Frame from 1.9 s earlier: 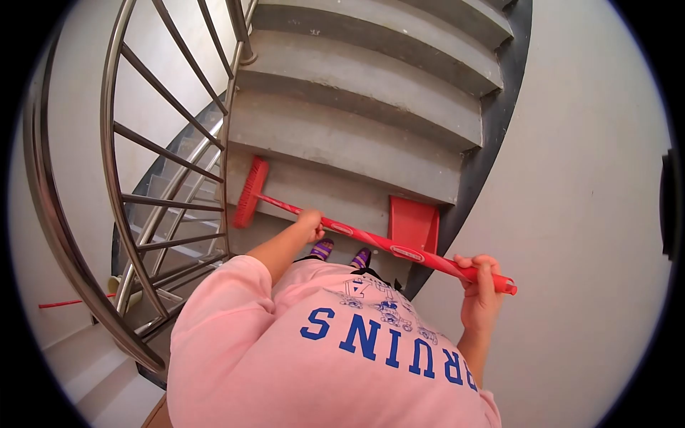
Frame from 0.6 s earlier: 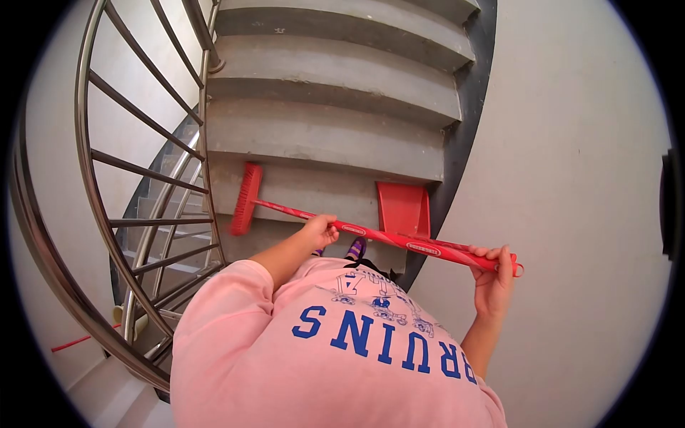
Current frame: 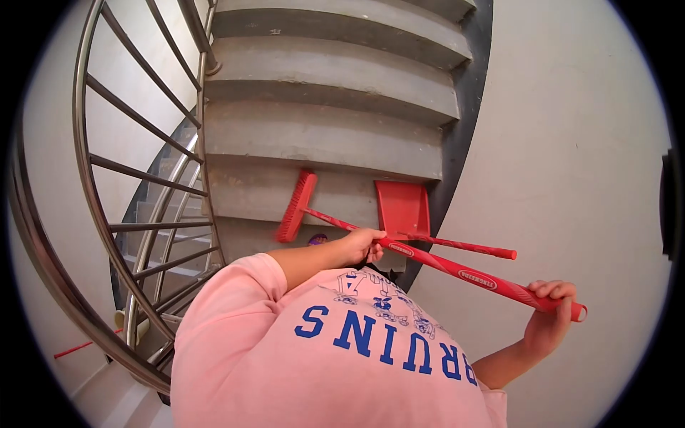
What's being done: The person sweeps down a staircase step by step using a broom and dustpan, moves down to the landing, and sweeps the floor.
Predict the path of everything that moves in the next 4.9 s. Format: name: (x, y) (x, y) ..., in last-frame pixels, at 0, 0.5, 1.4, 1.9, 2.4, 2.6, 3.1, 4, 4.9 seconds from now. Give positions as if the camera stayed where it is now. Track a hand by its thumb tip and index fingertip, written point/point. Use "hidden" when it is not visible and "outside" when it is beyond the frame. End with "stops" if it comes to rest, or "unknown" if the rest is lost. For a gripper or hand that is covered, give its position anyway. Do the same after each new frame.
red broom: (377, 239) (317, 213) (390, 242) (447, 253) (465, 234) (447, 259) (435, 292) (416, 290) (416, 302)
red long-handled dustpan: (404, 211) (404, 211) (404, 211) (404, 211) (404, 211) (404, 211) (409, 218) (407, 281) (416, 281)
left hand: (385, 232)/(381, 239) (314, 201)/(311, 208) (389, 236)/(386, 241) (429, 242)/(426, 248) (472, 236)/(472, 229) (461, 247)/(457, 245) (443, 282)/(437, 284) (424, 283)/(417, 282) (421, 296)/(417, 296)
right hand: (568, 299)/(556, 293) (507, 214)/(498, 218) (563, 298)/(547, 297) (589, 327)/(574, 321) (556, 302)/(564, 267) (526, 269)/(540, 269) (502, 250)/(501, 250) (483, 317)/(483, 319) (461, 315)/(463, 315)

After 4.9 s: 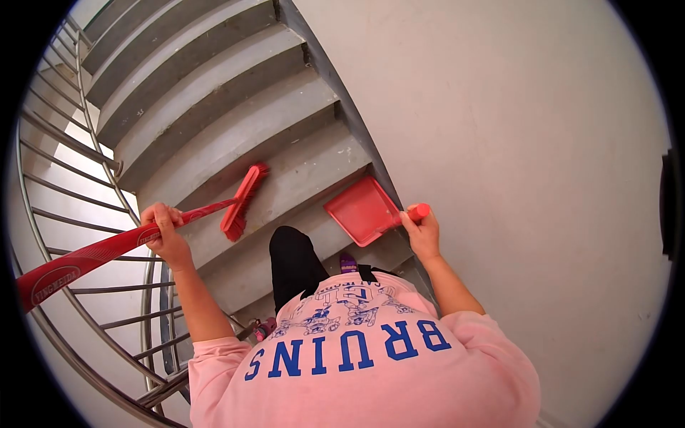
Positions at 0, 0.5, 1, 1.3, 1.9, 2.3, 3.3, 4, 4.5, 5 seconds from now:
red broom: (180, 218) (161, 204) (242, 149) (275, 214) (267, 228) (330, 225) (325, 207) (365, 256) (350, 192) (363, 215)
red long-handled dustpan: (364, 212) (367, 211) (360, 213) (325, 213) stops
left hand: (159, 206)/(164, 210) (138, 174)/(137, 172) (255, 144)/(246, 143) (301, 212)/(299, 196) (293, 227)/(295, 218) (350, 229)/(356, 220) (337, 210)/(343, 202) (380, 258)/(384, 250) (359, 192)/(363, 187) (367, 211)/(372, 207)
right hand: (404, 214)/(411, 211) (413, 210)/(423, 198) (433, 223)/(435, 210) (422, 158)/(425, 103) (501, 257)/(483, 242) (589, 312)/(579, 295) (501, 337)/(497, 319) outside/(547, 409) (521, 342)/(515, 320) (495, 379)/(494, 358)

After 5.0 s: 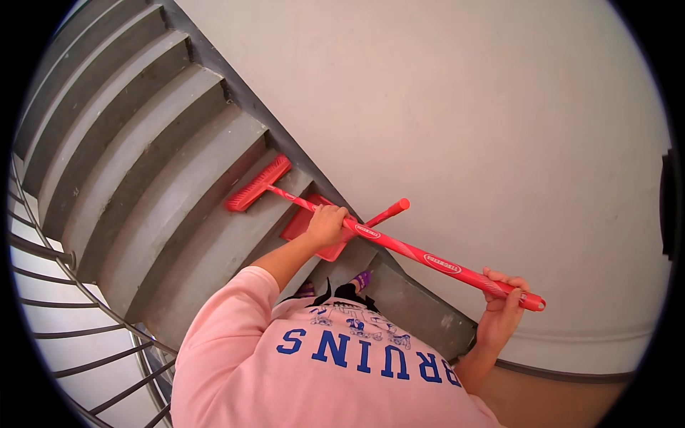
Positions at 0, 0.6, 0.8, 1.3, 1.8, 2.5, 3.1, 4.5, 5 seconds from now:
red broom: (351, 224) (382, 251) (389, 260) (352, 241) (378, 269) (285, 319) (213, 363) (228, 356) (212, 357)
left hand: (342, 223)/(344, 218) (373, 251)/(378, 245) (379, 260)/(384, 254) (339, 238)/(341, 232) (378, 271)/(381, 263) (304, 300)/(296, 295) (231, 337)/(226, 336) (253, 327)/(249, 325) (228, 338)/(225, 336)
right hand: (523, 290)/(512, 279) (559, 316)/(551, 303) (566, 320)/(559, 308) (509, 303)/(501, 294) (574, 329)/(565, 319) (511, 173)/(498, 166) (207, 318)/(194, 307) (237, 357)/(224, 330) (214, 313)/(211, 310)

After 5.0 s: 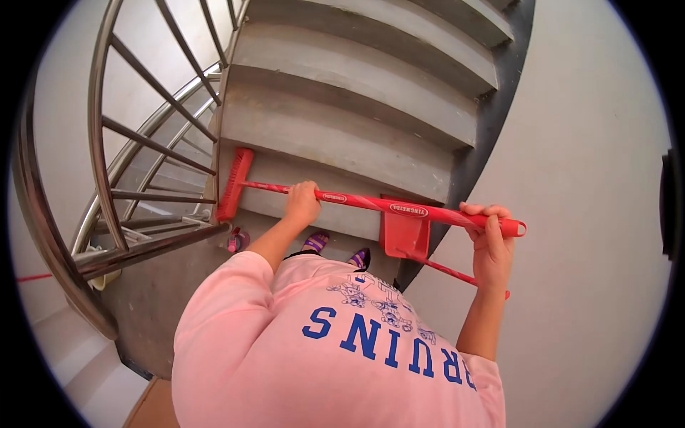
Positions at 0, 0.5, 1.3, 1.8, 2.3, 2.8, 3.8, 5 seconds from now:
red broom: (322, 196) (383, 227) (429, 210) (392, 268) (381, 291) (380, 299) (389, 306) (431, 313)
red long-handled dustpan: (406, 230) (406, 230) (406, 230) (411, 235) (408, 279) (408, 295) (405, 294) (418, 292)
left hand: (314, 196)/(315, 193) (369, 232)/(370, 228) (426, 225)/(430, 223) (394, 268)/(399, 266) (384, 290)/(389, 288) (384, 297)/(389, 295) (392, 306)/(397, 306) (410, 292)/(415, 293)
right hand: (493, 215)/(486, 209) (544, 286)/(540, 276) (519, 306)/(524, 309) (491, 307)/(488, 307) (487, 350)/(485, 349) (476, 360)/(475, 361) (452, 338)/(453, 338) (502, 362)/(507, 352)

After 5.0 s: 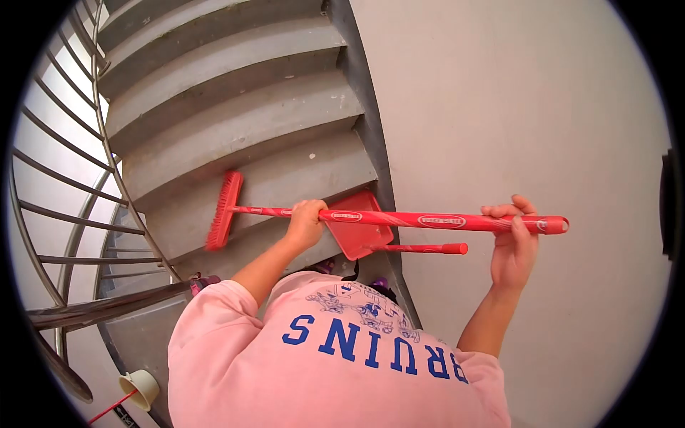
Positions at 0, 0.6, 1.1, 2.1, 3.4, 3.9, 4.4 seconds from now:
red broom: (324, 215) (420, 215) (460, 238) (445, 252) (441, 238) (456, 256) (464, 172)
left hand: (319, 217)/(325, 213) (410, 219)/(417, 217) (444, 241)/(452, 238) (427, 254)/(431, 251) (422, 239)/(425, 235) (438, 259)/(445, 257) (440, 190)/(442, 184)
right hand: (520, 217)/(517, 195) (603, 250)/(604, 230) (621, 323)/(625, 303) (586, 359)/(587, 338) (561, 357)/(559, 339) (594, 361)/(594, 343) (588, 140)/(579, 126)

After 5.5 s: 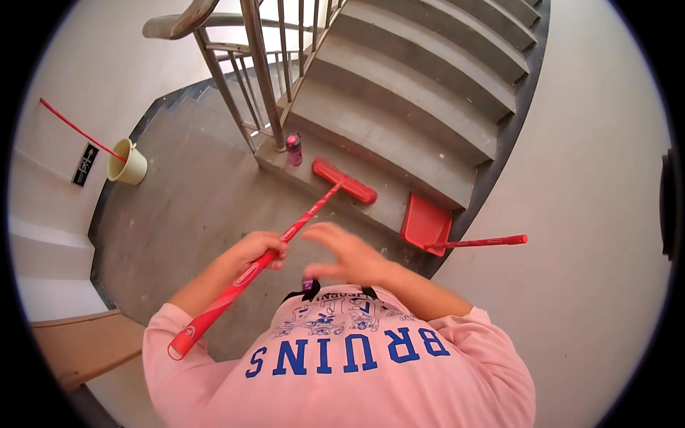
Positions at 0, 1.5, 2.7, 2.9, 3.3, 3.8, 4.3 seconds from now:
red broom: (280, 241) (295, 266) (347, 281) (357, 279) (343, 294) (347, 302) (386, 300)
red long-handled dustpan: (427, 224) (419, 250) (397, 276) (399, 278) (397, 281) stops
left hand: (285, 245)/(288, 245) (262, 321)/(257, 325) (329, 306)/(328, 307) (336, 311)/(335, 309) (306, 339)/(300, 337) (301, 348)/(301, 345) (375, 316)/(371, 317)
right hand: (312, 273)/(305, 234) (485, 282)/(484, 284) (423, 315)/(427, 314) (418, 320)/(423, 317) (418, 322)/(424, 319) (420, 328)/(427, 324) (418, 331)/(428, 325)

